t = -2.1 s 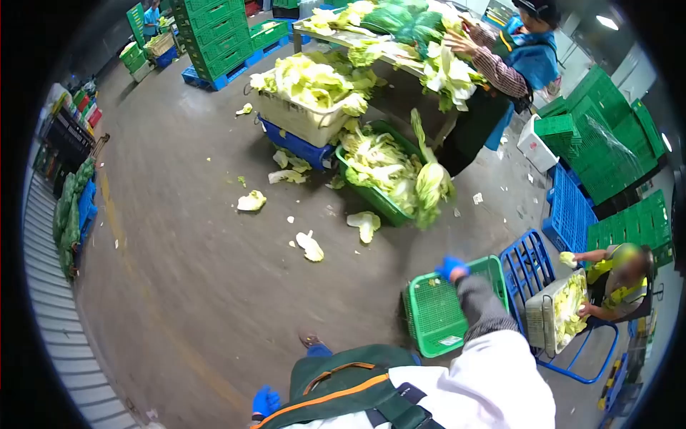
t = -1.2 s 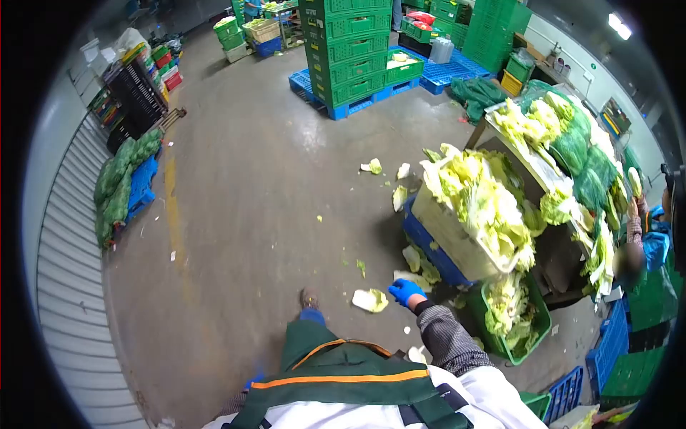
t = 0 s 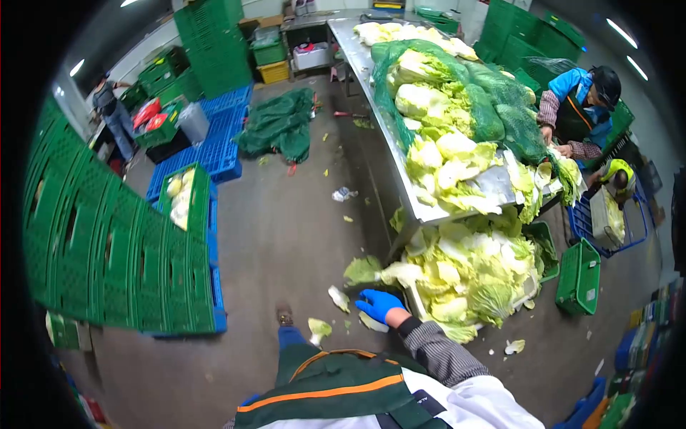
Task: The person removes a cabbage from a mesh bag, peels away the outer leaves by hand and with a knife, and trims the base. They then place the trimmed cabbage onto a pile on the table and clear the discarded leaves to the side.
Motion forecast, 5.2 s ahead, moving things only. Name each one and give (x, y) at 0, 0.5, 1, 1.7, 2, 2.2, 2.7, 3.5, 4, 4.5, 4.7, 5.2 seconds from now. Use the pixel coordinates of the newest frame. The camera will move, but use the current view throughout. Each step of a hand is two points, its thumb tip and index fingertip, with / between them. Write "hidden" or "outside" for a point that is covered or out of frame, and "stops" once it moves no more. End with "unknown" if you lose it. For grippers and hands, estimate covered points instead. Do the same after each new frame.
curved knife: hidden (370, 72) (370, 72) (356, 63) (384, 51) (422, 85) (437, 112) (461, 165) (470, 168) (463, 155) (455, 152) (460, 150)
pale napa cabbage: (429, 104) (429, 104) (429, 104) (429, 104) (429, 104) (429, 104) (429, 104) (426, 106) (431, 108) (431, 134) (435, 135) (439, 136)
heap of loose cabbage leaves: (450, 172) (450, 172) (450, 172) (450, 172) (450, 172) (450, 172) (464, 192) (497, 227) (484, 271) stops
left hand: (248, 389)/(254, 393) (248, 167)/(250, 173) (354, 77)/(353, 76) (356, 65)/(361, 64) (374, 53)/(389, 50) (388, 70)/(401, 73) (392, 82)/(393, 88) (403, 85)/(406, 92) (413, 90)/(417, 100) (414, 122)/(445, 119) (428, 120)/(447, 122) (437, 120)/(448, 126)
right hand: (358, 305)/(362, 298) (327, 161)/(334, 160) (361, 94)/(366, 94) (381, 78)/(388, 82) (380, 53)/(391, 63) (404, 84)/(408, 92) (450, 171)/(455, 173) (474, 168)/(471, 170) (464, 167)/(463, 173) (449, 154)/(452, 158) (438, 152)/(449, 155) (447, 153)/(449, 156)

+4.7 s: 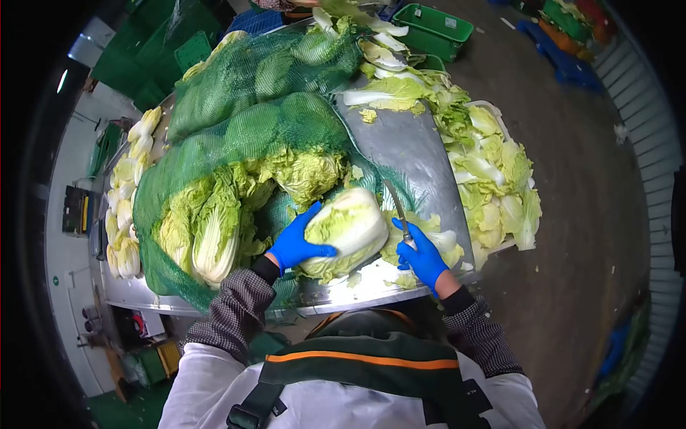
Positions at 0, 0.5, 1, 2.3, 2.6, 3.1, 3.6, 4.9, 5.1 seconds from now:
curved knife: (401, 214) (382, 195) hidden (377, 213) (404, 234) (407, 228) (384, 203) (417, 228) (404, 221)
pale napa cabbage: (344, 233) (342, 224) (354, 242) (348, 249) (347, 247) (354, 227) (363, 234) (353, 231) (365, 233)
round cut cabbage base: hidden hidden (377, 179) (357, 169) stops
left hand: (334, 253)/(318, 206) (331, 234)/(319, 201) (340, 270)/(326, 220) (356, 222)/(356, 186) (285, 191)/(268, 168) (360, 233)/(343, 197) (327, 211)/(325, 209) (348, 218)/(338, 198) (373, 237)/(348, 198)
right hand: (399, 245)/(397, 222) (389, 222)/(390, 218) (396, 199)/(403, 200) (372, 239)/(392, 215) (391, 261)/(398, 255) (396, 262)/(402, 255) (374, 231)/(398, 206) (407, 250)/(415, 223) (400, 247)/(408, 217)

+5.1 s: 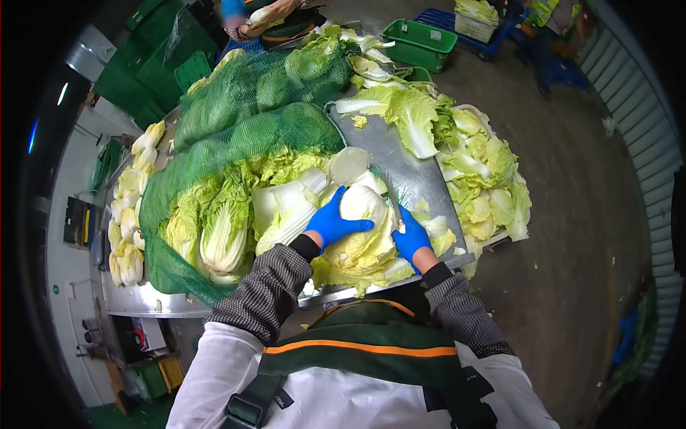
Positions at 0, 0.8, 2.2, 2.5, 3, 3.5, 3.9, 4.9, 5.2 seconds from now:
curved knife: (394, 206) (393, 155) (347, 181) (356, 175) (371, 181) (393, 191) (351, 180) (352, 134) (231, 156)
pale napa cabbage: (360, 223) (306, 201) (323, 225) (333, 227) (324, 204) (318, 228) (332, 225) (317, 188) (153, 225)
left hand: (366, 219)/(343, 190) (266, 199)/(299, 187) (307, 212)/(310, 188) (309, 209)/(316, 190) (289, 182)/(330, 172) (286, 197)/(335, 190) (316, 215)/(325, 194) (275, 217)/(297, 187) (146, 252)/(159, 231)
right hand: (393, 232)/(399, 206) (375, 195)/(385, 162) (344, 227)/(355, 184) (361, 220)/(365, 176) (355, 198)/(362, 165) (380, 204)/(387, 182) (354, 229)/(360, 185) (359, 166)/(345, 162) (231, 189)/(238, 172)

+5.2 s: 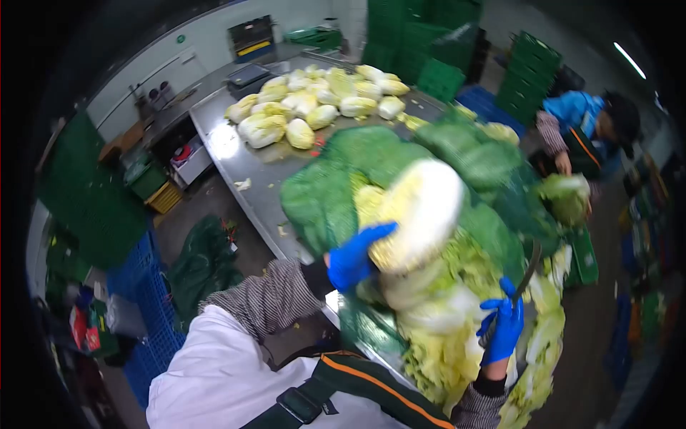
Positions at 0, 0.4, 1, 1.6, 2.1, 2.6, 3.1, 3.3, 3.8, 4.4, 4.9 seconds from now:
curved knife: (523, 281) (489, 312) (458, 336) (548, 372) (469, 310) (520, 344) (503, 367) (496, 360) (500, 366) (505, 373) (498, 370)
pale napa cabbage: (418, 216) (251, 161) (255, 169) stops
green leafy napa cabbage: (420, 292) (420, 292) (420, 292) (399, 264) (436, 292) (480, 359) (465, 348) (465, 346) (470, 351) (472, 366) (464, 361)
bunch of pale cabbage leaves: (456, 338) (456, 338) (486, 354) (545, 354) (537, 392) stops
left hand: (390, 225)/(406, 218) (263, 176)/(255, 157) (412, 295)/(429, 280) (371, 265)/(370, 261) (440, 313)/(432, 305) (459, 378)/(504, 355) (461, 358)/(485, 319) (460, 356)/(483, 317) (469, 356)/(486, 325) (498, 364)/(514, 343) (488, 369)/(492, 339)
right hand: (504, 300)/(504, 284) (480, 298)/(482, 290) (437, 352)/(466, 344) (534, 372)/(548, 366) (458, 328)/(464, 321) (509, 351)/(508, 349) (494, 381)/(495, 377) (487, 372)/(488, 371) (497, 368)/(494, 368) (489, 378)/(491, 380) (484, 378)/(489, 373)

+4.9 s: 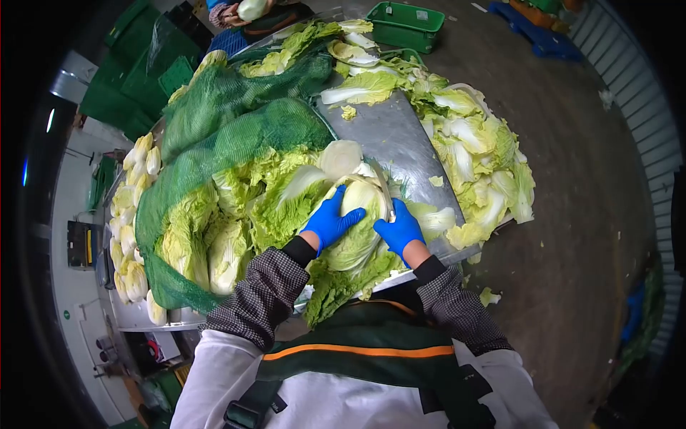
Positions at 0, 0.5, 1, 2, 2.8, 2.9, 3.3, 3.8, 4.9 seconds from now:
curved knife: (387, 195) (394, 189) (347, 181) (360, 163) (335, 177) (357, 174) (322, 171) (367, 186) (330, 175)
green leafy napa cabbage: (355, 225) (347, 213) (314, 204) (309, 228) (313, 223) (306, 220) (311, 232) (284, 226) (312, 214)
left hand: (363, 213)/(342, 185) (358, 209)/(334, 178) (324, 232)/(271, 177) (310, 254)/(281, 193) (303, 232)/(277, 190) (288, 225)/(276, 194) (270, 225)/(301, 210) (249, 217)/(288, 199) (331, 242)/(284, 183)
right hand: (377, 221)/(387, 205) (392, 222)/(395, 198) (345, 216)/(350, 175) (363, 200)/(358, 172) (338, 215)/(344, 183) (352, 216)/(353, 185) (325, 208)/(331, 158) (368, 220)/(374, 180) (337, 217)/(336, 181)

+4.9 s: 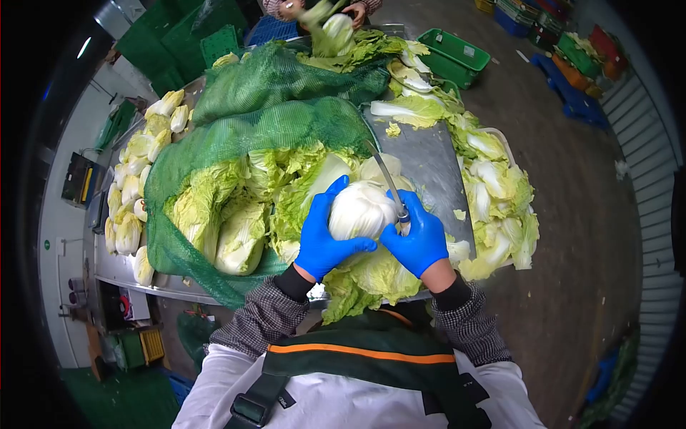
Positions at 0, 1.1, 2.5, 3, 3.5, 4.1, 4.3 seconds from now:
curved knife: (390, 187) (392, 215) (384, 189) (403, 185) (395, 221) (401, 181) (388, 188)
left hand: (376, 248)/(341, 181) (365, 218)/(332, 181) (369, 228)/(344, 186) (379, 237)/(350, 188) (349, 210)/(346, 191) (319, 185)/(365, 183) (361, 212)/(346, 175)
right hand: (386, 227)/(394, 194) (382, 225)/(397, 184) (383, 227)/(393, 195) (396, 217)/(406, 204) (376, 231)/(392, 209) (391, 218)/(395, 192) (386, 231)/(396, 196)

